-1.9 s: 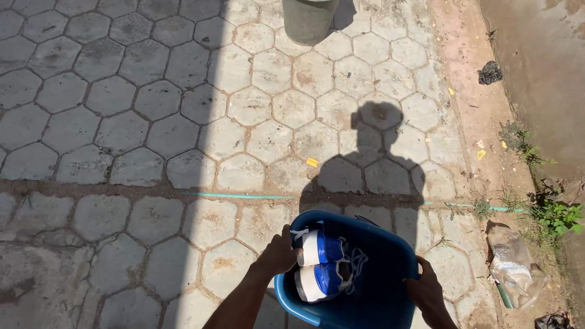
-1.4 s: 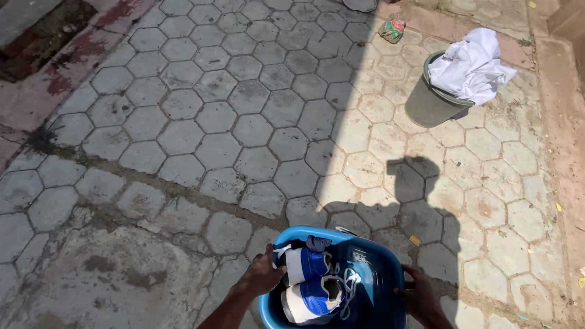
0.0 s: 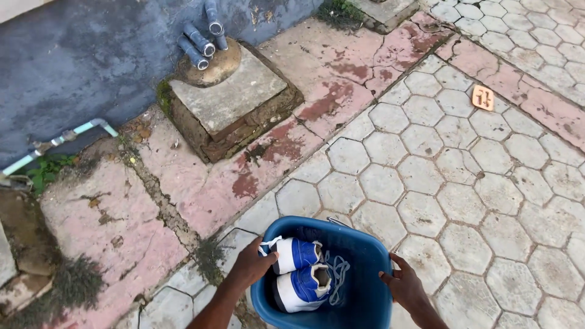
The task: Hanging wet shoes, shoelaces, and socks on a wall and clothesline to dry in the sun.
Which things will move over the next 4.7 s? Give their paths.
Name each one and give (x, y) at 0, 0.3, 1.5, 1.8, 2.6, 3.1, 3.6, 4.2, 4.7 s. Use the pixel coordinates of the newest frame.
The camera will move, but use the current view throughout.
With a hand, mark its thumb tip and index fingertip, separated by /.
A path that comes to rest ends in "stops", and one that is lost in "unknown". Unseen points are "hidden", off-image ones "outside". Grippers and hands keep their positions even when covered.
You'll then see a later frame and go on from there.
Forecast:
blue plastic bucket with sneakers: (322, 276) (312, 262) hidden hidden hidden hidden hidden hidden (338, 277)
grey bucket with white clothes: outside outside outside outside outside outside outside outside (481, 205)
left hand: (278, 255)/(261, 237) (272, 235)/(261, 220) outside outside outside outside outside (505, 257)/(490, 257) (389, 192)/(380, 196)
right hand: (379, 271)/(389, 253) (366, 265)/(377, 251) outside outside outside outside outside outside (478, 226)/(474, 231)

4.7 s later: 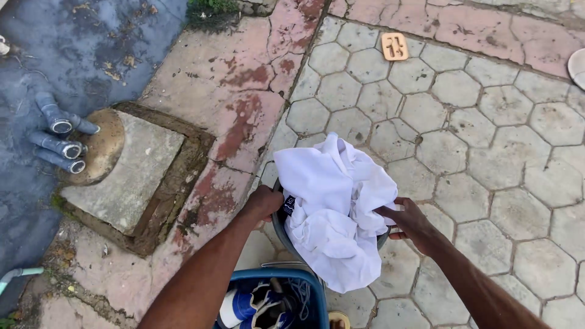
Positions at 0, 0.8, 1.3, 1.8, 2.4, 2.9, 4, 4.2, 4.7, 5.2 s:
grey bucket with white clothes: (332, 212) (244, 195) (171, 204) stops
dark sock with white logo: (262, 291) (262, 291) (262, 291) (272, 288) (269, 266) (264, 228) hidden hidden hidden hidden
left hand: (281, 200)/(278, 204) (238, 197)/(237, 192) (244, 220)/(241, 219) (231, 278)/(233, 273) (223, 288)/(228, 271) (99, 316)/(141, 268) unknown
right hand: (377, 209)/(389, 205) (317, 204)/(337, 191) (271, 210)/(274, 206) (236, 297)/(241, 293) (194, 305)/(214, 288) outside/(193, 284) unknown

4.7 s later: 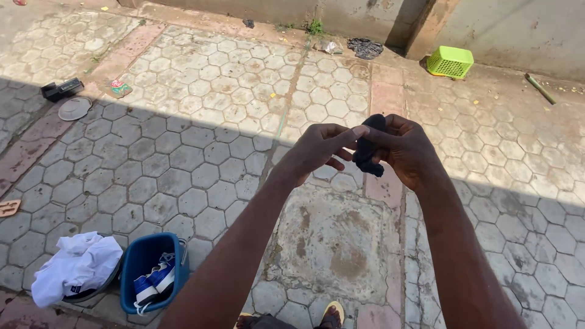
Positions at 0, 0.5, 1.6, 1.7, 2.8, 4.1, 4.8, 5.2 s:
dark sock with white logo: (369, 144) (471, 178) (350, 195) (344, 192) (346, 202) (345, 191) (360, 179) (340, 183)
left hand: (358, 131)/(355, 142) (480, 175)/(467, 180) (342, 182)/(345, 188) (335, 180)/(339, 187) (339, 190)/(345, 190) (330, 164)/(343, 172) (348, 169)/(344, 167) (316, 163)/(320, 165)
right hand: (368, 130)/(370, 130) (491, 182)/(478, 175) (370, 189)/(360, 184) (366, 189)/(359, 183) (360, 194)/(347, 188) (363, 177)/(360, 181) (384, 166)/(373, 167) (353, 176)/(352, 180)

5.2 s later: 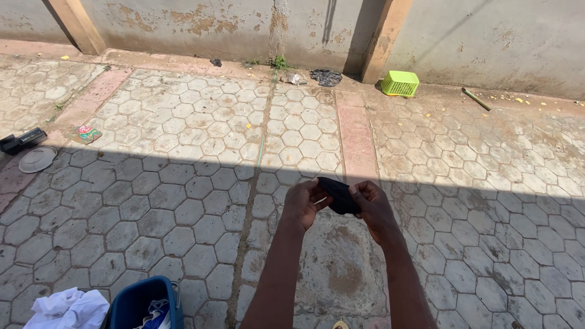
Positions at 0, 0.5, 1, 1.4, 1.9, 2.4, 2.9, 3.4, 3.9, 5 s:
dark sock with white logo: (339, 196) (315, 194) (323, 199) (330, 190) (314, 185) (330, 175) (332, 179) (361, 168) (381, 109) outside
left hand: (315, 180)/(319, 181) (310, 174)/(317, 179) (315, 175)/(312, 184) (319, 182)/(323, 186) (303, 168)/(311, 172) (316, 174)/(318, 183) (320, 166)/(328, 171) (361, 157)/(357, 153) (385, 68)/(385, 79) outside
right hand: (352, 187)/(351, 191) (323, 189)/(327, 193) (348, 175)/(344, 180) (346, 178)/(341, 183) (328, 173)/(332, 176) (343, 170)/(337, 173) (343, 179)/(344, 182) (372, 145)/(369, 153) (385, 131)/(385, 126) outside

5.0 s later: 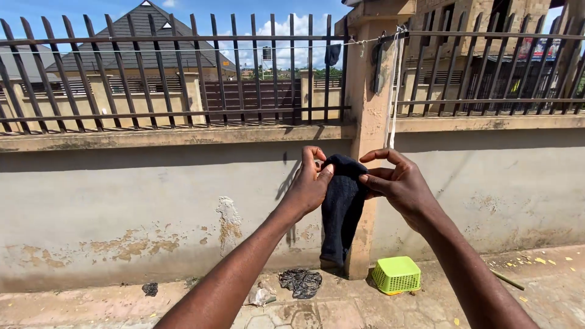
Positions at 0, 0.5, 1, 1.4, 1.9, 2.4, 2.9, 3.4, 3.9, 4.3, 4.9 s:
dark sock with white logo: (341, 206) (357, 139) (349, 108) (336, 80) (342, 53) (350, 56) (353, 60) (349, 64) (353, 65) (356, 60) hidden
left hand: (330, 165)/(325, 157) (353, 114)/(354, 111) (347, 102)/(347, 73) (334, 71)/(339, 58) (338, 43)/(340, 36) (344, 42)/(343, 41) (341, 53)/(339, 49) (343, 54)/(342, 52) (339, 54)/(335, 53) (326, 62)/(324, 53) (256, 137)/(254, 138)
right hand: (364, 178)/(363, 159) (377, 122)/(368, 122) (357, 104)/(357, 86) (344, 74)/(343, 58) (346, 41)/(346, 25) (349, 38)/(351, 34) (349, 52)/(350, 45) (346, 54)/(348, 52) (348, 57)/(349, 51) (343, 50)/(341, 37) (283, 121)/(272, 130)

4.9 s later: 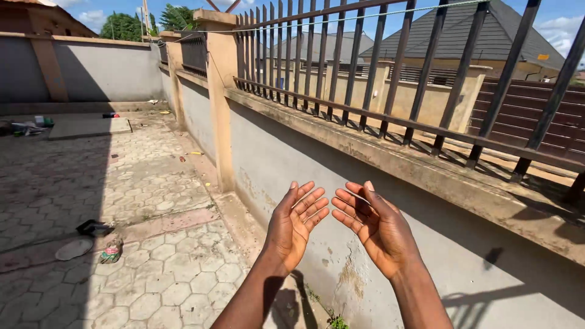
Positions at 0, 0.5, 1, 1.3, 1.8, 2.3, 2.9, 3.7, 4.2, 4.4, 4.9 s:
left hand: (293, 185)/(313, 184) outside/(30, 268) outside outside outside outside outside outside outside outside outside
right hand: (372, 184)/(348, 188) (86, 227)/(69, 239) outside outside outside outside outside outside outside outside outside

